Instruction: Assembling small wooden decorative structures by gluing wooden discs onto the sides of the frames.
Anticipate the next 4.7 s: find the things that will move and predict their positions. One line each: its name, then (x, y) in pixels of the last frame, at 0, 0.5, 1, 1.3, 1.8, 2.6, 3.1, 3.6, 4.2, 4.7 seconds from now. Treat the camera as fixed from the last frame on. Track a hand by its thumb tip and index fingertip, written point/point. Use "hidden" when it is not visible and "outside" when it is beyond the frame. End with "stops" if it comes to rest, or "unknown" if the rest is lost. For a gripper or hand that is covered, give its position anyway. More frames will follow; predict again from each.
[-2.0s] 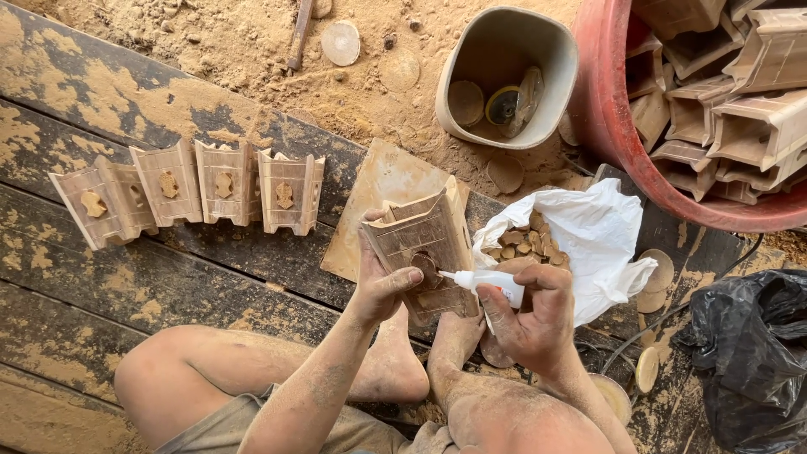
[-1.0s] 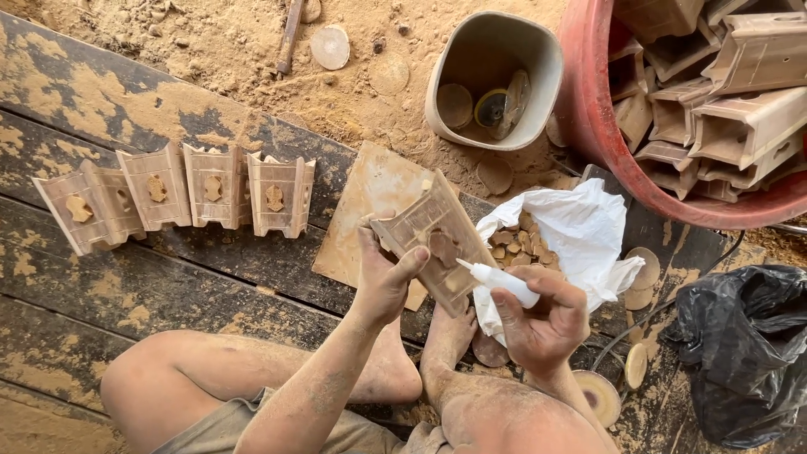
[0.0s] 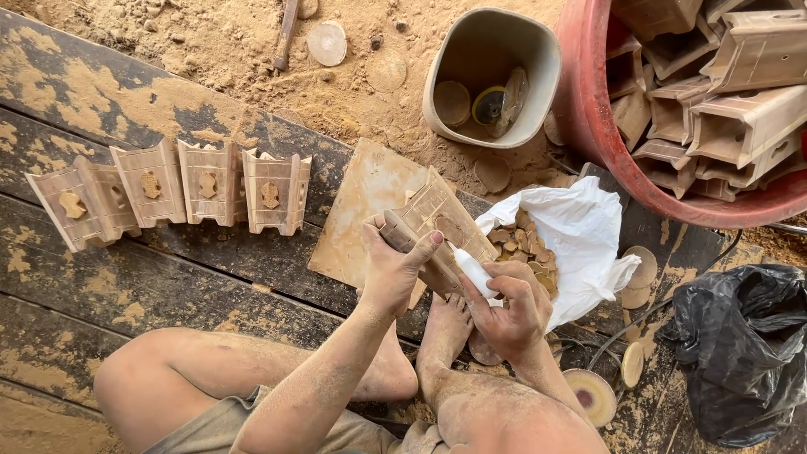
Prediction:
carved hollow wooden frame: (435, 235) (435, 234) (429, 235) (318, 209) outside (99, 188) stops
small white glue bottle: (474, 271) (473, 275) (474, 271) (491, 248) (509, 277) (523, 310) (515, 371) (514, 411) (507, 404) (515, 400)
left hand: (455, 235)/(403, 227) (457, 235)/(404, 228) (443, 229)/(395, 222) (301, 203)/(269, 179) outside (214, 252)/(230, 224) (407, 281)/(397, 293) (446, 232)/(444, 214) (514, 237)/(526, 221) (520, 254)/(530, 233)
right hand: (461, 272)/(491, 284) (461, 272)/(489, 289) (460, 269)/(492, 280) (503, 252)/(511, 253) (513, 286)/(525, 256) (508, 320)/(525, 302) (488, 351)/(501, 340) (508, 406)/(517, 400) (498, 411)/(516, 398) (526, 423)/(539, 405)

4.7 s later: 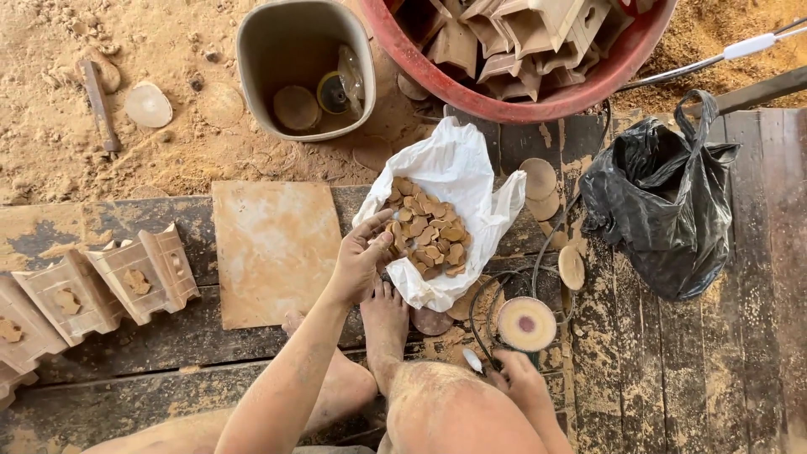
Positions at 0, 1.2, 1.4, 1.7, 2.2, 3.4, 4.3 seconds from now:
carved hollow wooden frame: (420, 20) (420, 20) (412, 13) (416, 8) (438, 64) (370, 199) (333, 191)
small scalloped wooden disc: hidden hidden hidden hidden hidden (434, 188) (342, 196)
left hand: (389, 236)/(393, 212) (393, 240)/(395, 213) (375, 233)/(372, 205) (372, 218)/(363, 183) (421, 144)/(394, 14) (341, 236)/(328, 188) (334, 221)/(288, 177)
right hand: (490, 374)/(494, 352) (427, 33)/(425, 32) (429, 20)/(427, 19) outside/(434, 2) (472, 88)/(473, 75) (425, 191)/(432, 185) (331, 221)/(342, 212)

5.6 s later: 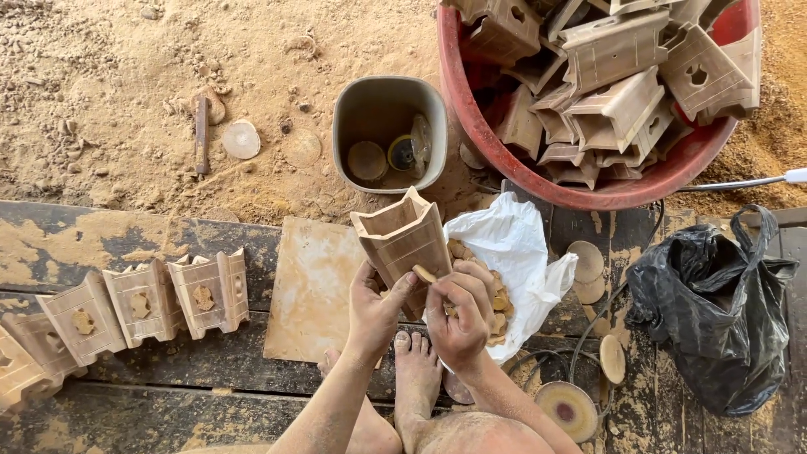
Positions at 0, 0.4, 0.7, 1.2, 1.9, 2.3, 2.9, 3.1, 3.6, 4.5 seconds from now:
small white glue bottle: hidden hidden hidden hidden hidden hidden (506, 422) (506, 422) (510, 427) (478, 290)
carved hollow wooden frame: (403, 250) (397, 246) (404, 252) (405, 253) (405, 252) (402, 257) (372, 262) (371, 264) (400, 283) (395, 286)
small scalloped wooden disc: (424, 274) (413, 270) (414, 273) (414, 275) (414, 274) (409, 267) (379, 272) (373, 278) (407, 301) (402, 297)
left hand: (422, 273)/(404, 260) (412, 271)/(394, 258) (412, 272)/(397, 260) (422, 284)/(403, 266) (419, 282)/(400, 266) (409, 270)/(394, 261) (368, 273)/(363, 256) (370, 280)/(363, 259) (408, 296)/(392, 282) (411, 299)/(393, 281)
right hand: (430, 277)/(432, 284) (415, 288)/(425, 275) (411, 286)/(420, 274) (407, 290)/(420, 282) (409, 290)/(422, 285) (404, 292)/(419, 273) (519, 401)/(533, 387) outside/(535, 451) (499, 422)/(508, 412) (476, 300)/(487, 281)

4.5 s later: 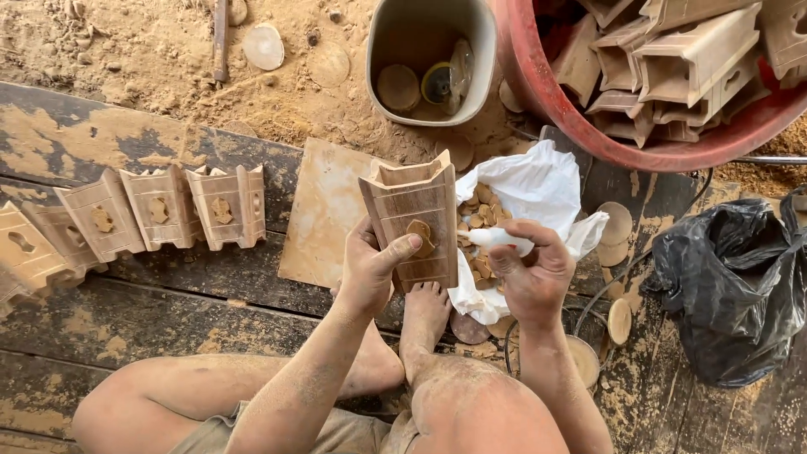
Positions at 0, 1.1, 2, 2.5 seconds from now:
small white glue bottle: (499, 240) (480, 238) (480, 237) (478, 232)
left hand: (430, 240)/(411, 220) (418, 226)/(407, 216) (430, 241)/(410, 219) (429, 246)/(405, 219)
right hand: (496, 250)/(511, 231) (457, 240)/(497, 231) (457, 235)/(511, 215) (459, 236)/(510, 210)

